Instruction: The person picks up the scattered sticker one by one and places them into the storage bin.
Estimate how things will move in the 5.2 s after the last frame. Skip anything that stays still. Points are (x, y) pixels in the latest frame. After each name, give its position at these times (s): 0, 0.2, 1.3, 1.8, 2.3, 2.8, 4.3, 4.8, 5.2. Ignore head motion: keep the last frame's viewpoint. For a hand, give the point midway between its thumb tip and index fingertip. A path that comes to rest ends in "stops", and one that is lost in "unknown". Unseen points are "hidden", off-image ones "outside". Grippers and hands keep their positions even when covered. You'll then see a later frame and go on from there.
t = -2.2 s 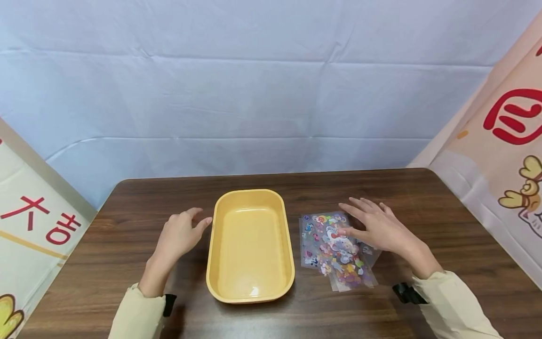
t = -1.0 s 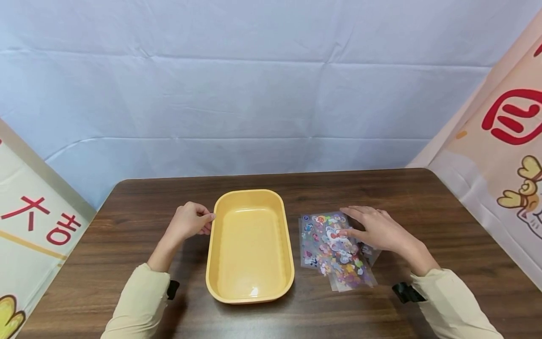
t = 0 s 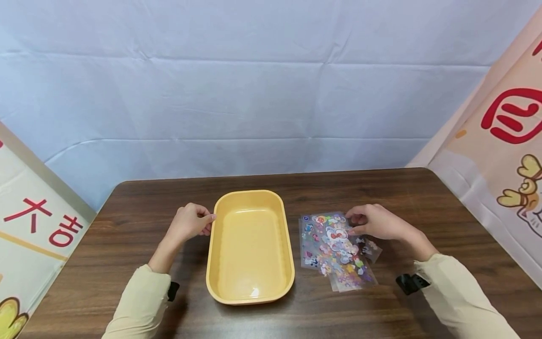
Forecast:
clear sticker sheet with small pastel characters: (346, 248) (346, 248) (345, 247) (345, 247) (344, 246) (345, 246) (343, 243) (340, 238) (340, 234)

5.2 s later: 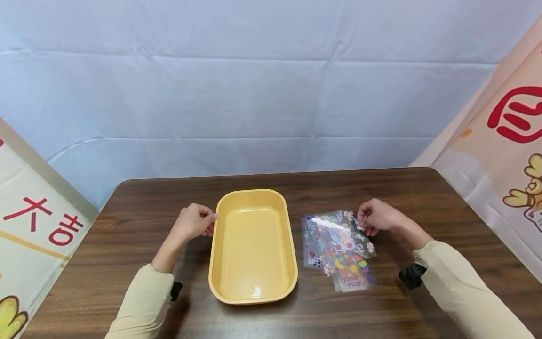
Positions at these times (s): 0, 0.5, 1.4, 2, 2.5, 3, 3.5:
clear sticker sheet with small pastel characters: (343, 234) (343, 229) (341, 219) (340, 212) (336, 203) (330, 197) (324, 193)
right hand: (366, 222) (368, 218) (369, 210) (368, 202) (365, 195) (360, 188) (354, 184)

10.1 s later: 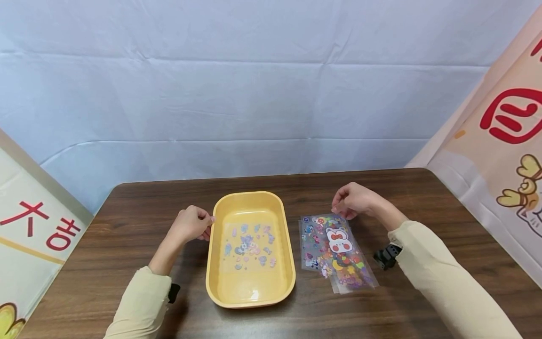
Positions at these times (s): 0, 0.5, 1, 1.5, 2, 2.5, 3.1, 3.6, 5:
right hand: (339, 209) (348, 215) (352, 220) (351, 224) (354, 225) (356, 225) (353, 222) (353, 222) (352, 216)

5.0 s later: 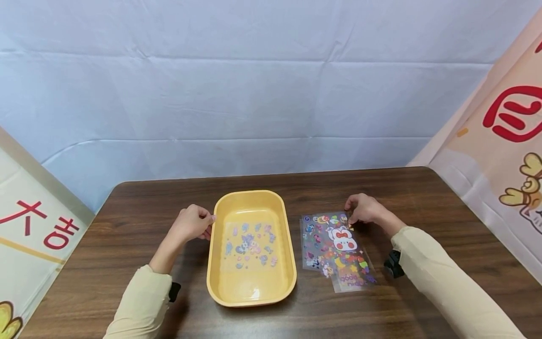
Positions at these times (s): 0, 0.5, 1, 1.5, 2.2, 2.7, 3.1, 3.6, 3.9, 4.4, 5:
clear sticker sheet with white bunny: (348, 250) (348, 250) (347, 250) (343, 250) (341, 250) (344, 249) (344, 250) (341, 249) (340, 248) (339, 246) (338, 240)
right hand: (353, 215) (353, 215) (353, 216) (353, 217) (355, 217) (356, 217) (355, 216) (357, 215) (357, 213) (357, 211) (359, 202)

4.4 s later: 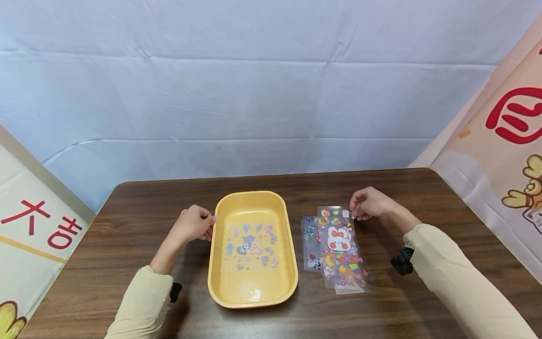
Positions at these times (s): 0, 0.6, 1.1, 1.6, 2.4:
clear sticker sheet with white bunny: (340, 247) (340, 241) (339, 236) (338, 231) (337, 222)
right hand: (359, 212) (361, 203) (360, 200) (360, 194) (361, 185)

